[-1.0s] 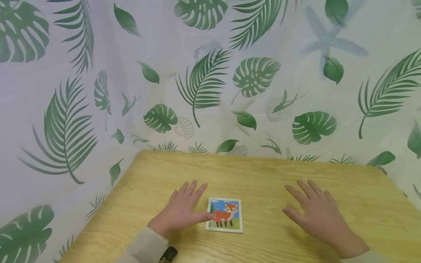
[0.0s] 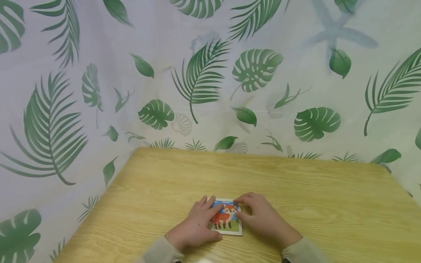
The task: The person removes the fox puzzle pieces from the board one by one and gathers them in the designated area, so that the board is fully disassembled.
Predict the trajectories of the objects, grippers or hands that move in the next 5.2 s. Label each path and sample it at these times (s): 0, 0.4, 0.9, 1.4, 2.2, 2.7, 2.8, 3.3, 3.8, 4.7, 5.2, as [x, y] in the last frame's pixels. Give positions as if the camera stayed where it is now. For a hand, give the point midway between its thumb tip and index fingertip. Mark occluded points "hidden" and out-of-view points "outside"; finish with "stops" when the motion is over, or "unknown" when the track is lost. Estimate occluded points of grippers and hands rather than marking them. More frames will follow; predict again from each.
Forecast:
fox head corner puzzle piece: [233, 207] [232, 208] [232, 207] [232, 208] [233, 208] [231, 207] [230, 207] [234, 206] [248, 201] [265, 202] [286, 202]
right hand: [238, 200] [239, 202] [237, 203] [237, 203] [237, 200] [237, 199] [237, 198] [240, 195] [252, 191] [268, 191] [286, 190]

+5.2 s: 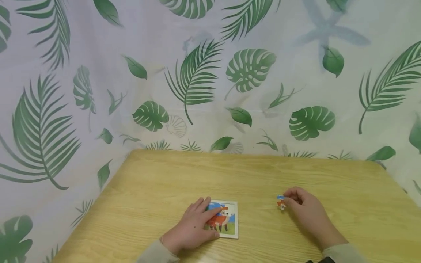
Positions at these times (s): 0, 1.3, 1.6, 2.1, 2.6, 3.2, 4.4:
fox head corner puzzle piece: [282, 202] [290, 204] [289, 205] [289, 205] [288, 205] hidden [291, 206]
right hand: [282, 190] [291, 194] [290, 195] [290, 195] [288, 193] [282, 191] [232, 199]

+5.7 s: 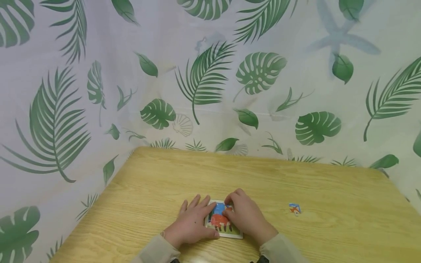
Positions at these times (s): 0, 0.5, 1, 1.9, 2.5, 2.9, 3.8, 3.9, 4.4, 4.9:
blue sky and orange ear puzzle piece: [222, 207] [223, 207] [221, 208] [239, 204] [254, 202] [264, 202] [270, 203] stops
right hand: [229, 201] [230, 200] [229, 199] [246, 194] [259, 192] [267, 193] [273, 195] [273, 195] [272, 194] [263, 193]

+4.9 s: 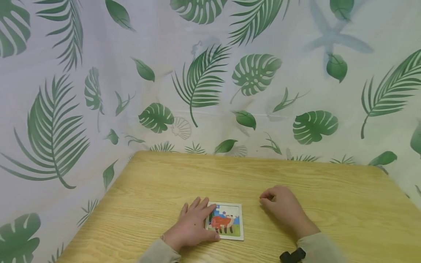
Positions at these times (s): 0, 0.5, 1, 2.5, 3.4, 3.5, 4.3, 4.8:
blue sky and treetop corner puzzle piece: [216, 210] [216, 210] [216, 210] [214, 210] [214, 211] [215, 211] [236, 201] [250, 198]
right hand: [262, 194] [244, 198] [232, 200] [220, 203] [222, 200] [223, 199] [241, 191] [254, 188]

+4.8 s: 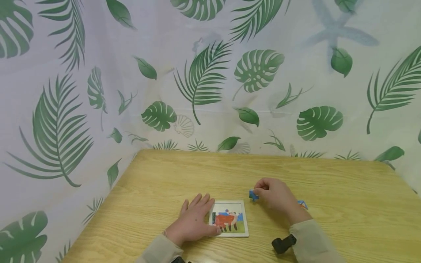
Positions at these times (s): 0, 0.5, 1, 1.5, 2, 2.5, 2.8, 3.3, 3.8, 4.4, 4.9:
right hand: [257, 186] [258, 188] [257, 190] [255, 190] [253, 187] [247, 194] [243, 202] [240, 209] stops

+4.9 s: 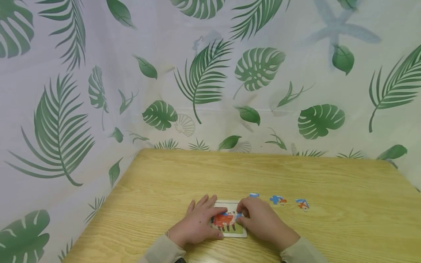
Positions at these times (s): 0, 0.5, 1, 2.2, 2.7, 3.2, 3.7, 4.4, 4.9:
fox chest and sky puzzle piece: [237, 216] [236, 215] [255, 211] [284, 208] [294, 213] [303, 215] [309, 218] stops
right hand: [241, 209] [243, 204] [260, 200] [285, 199] [294, 201] [301, 203] [308, 206] [307, 208] [305, 208]

